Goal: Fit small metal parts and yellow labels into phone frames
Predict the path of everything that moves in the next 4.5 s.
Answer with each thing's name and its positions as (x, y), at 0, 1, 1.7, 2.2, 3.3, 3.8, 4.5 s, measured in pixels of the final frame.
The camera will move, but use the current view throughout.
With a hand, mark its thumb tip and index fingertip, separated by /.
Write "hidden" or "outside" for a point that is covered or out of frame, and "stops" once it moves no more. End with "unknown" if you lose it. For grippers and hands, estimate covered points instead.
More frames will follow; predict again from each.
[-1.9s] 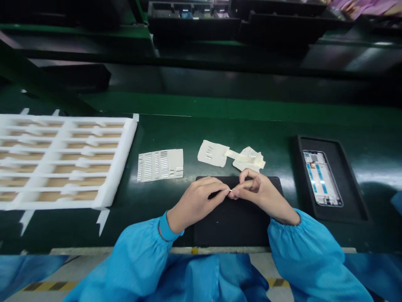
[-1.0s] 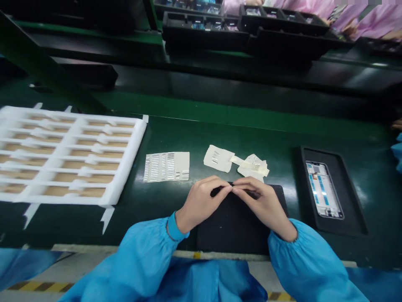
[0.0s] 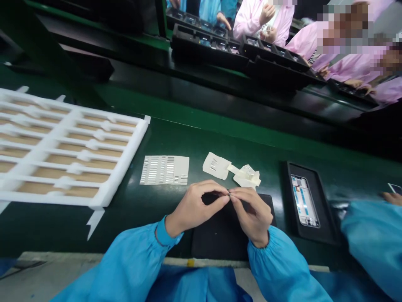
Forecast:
small silver metal part: (229, 195) (206, 204) hidden hidden hidden hidden hidden
left hand: (228, 197)/(230, 196) (202, 205)/(205, 207) unknown
right hand: (232, 198)/(229, 196) (209, 208)/(207, 209) unknown

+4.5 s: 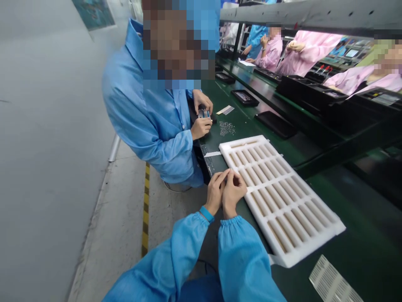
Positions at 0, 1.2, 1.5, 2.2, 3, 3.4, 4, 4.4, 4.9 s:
left hand: (226, 180)/(230, 170) (238, 179)/(234, 172) unknown
right hand: (232, 171)/(228, 173) (254, 196)/(250, 195) outside outside unknown

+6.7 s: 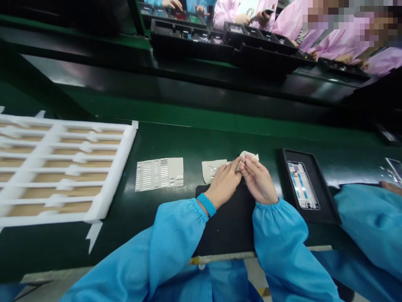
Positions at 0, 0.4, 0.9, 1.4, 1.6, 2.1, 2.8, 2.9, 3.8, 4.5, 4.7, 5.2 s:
small silver metal part: (242, 160) (241, 162) (241, 160) (236, 164) (236, 165) (233, 164) (218, 167) hidden hidden hidden hidden hidden
left hand: (234, 176)/(243, 171) (235, 169)/(245, 167) (240, 165)/(241, 161) (237, 164)/(234, 170) (238, 165)/(234, 171) (234, 166)/(232, 172) (212, 174)/(216, 163) (212, 174)/(217, 164) (212, 172)/(218, 167) (244, 180)/(243, 171) (242, 180)/(242, 172) (236, 169)/(241, 168)
right hand: (247, 161)/(247, 157) (249, 159)/(249, 157) (247, 161)/(247, 158) (237, 168)/(235, 166) (238, 168)/(236, 166) (237, 169)/(234, 168) (221, 166)/(218, 168) (221, 168)/(218, 170) (247, 154)/(243, 156) (240, 155)/(236, 158) (249, 145)/(245, 147) (253, 154)/(248, 158)

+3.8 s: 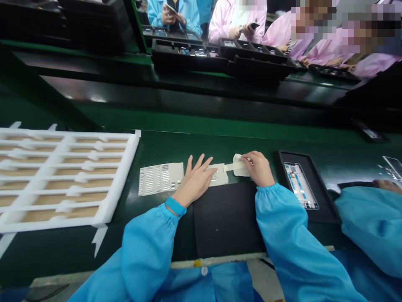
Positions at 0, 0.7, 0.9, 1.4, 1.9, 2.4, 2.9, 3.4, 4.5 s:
small silver metal part: hidden hidden hidden (243, 161) (231, 167) (228, 166) (229, 166) (230, 168) (232, 177)
left hand: (211, 175)/(217, 171) (242, 182)/(241, 173) (241, 182)/(240, 174) (234, 172)/(239, 170) (229, 169)/(230, 169) (226, 165)/(226, 172) (228, 167)/(231, 169) (229, 173)/(230, 169) (231, 176)/(231, 178)
right hand: (244, 157)/(241, 159) (238, 158)/(234, 161) (245, 148)/(242, 150) (249, 156)/(245, 160) (236, 164)/(231, 166) (232, 169)/(228, 168) (234, 167)/(231, 168) (232, 169)/(231, 170) (235, 178)/(231, 175)

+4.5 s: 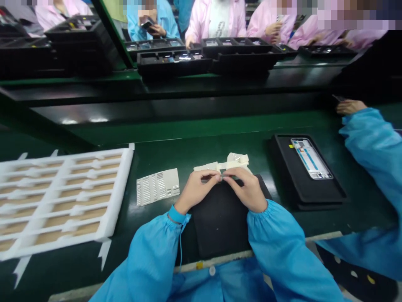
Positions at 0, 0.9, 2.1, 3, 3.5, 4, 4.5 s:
phone frame with yellow label: (312, 158) (323, 158) (300, 148) (201, 234) (217, 224) (212, 216) (210, 223)
black plastic tray: (309, 169) (304, 168) (316, 176) (161, 131) stops
small silver metal part: (222, 176) hidden hidden hidden hidden (238, 224) (223, 228)
left hand: (221, 176)/(223, 178) (318, 166)/(308, 157) (279, 159)/(278, 156) (180, 228)/(193, 217) (197, 230)/(210, 220) (219, 227)/(228, 220) (220, 227)/(225, 229)
right hand: (225, 177)/(221, 174) (327, 180)/(322, 181) (336, 192)/(331, 186) (229, 194)/(229, 194) (239, 203)/(240, 203) (239, 225)/(240, 224) (227, 232)/(222, 229)

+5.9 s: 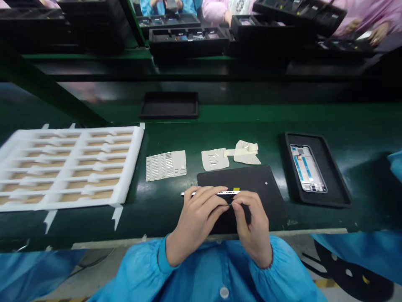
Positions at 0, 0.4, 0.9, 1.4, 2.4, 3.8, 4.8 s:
phone frame with yellow label: (215, 193) (218, 199) (219, 201) (219, 202) (215, 203) (167, 212) (206, 191)
left hand: (224, 204)/(227, 208) (224, 203)/(225, 206) (212, 202)/(225, 209) (218, 205)/(227, 207) (221, 207)/(230, 205) (172, 196)/(178, 196) (204, 195)/(216, 191)
right hand: (237, 205)/(234, 206) (240, 203)/(243, 199) (240, 205)/(246, 207) (241, 207)/(239, 206) (246, 214)/(234, 207) (181, 156)/(180, 159) (246, 191)/(243, 193)

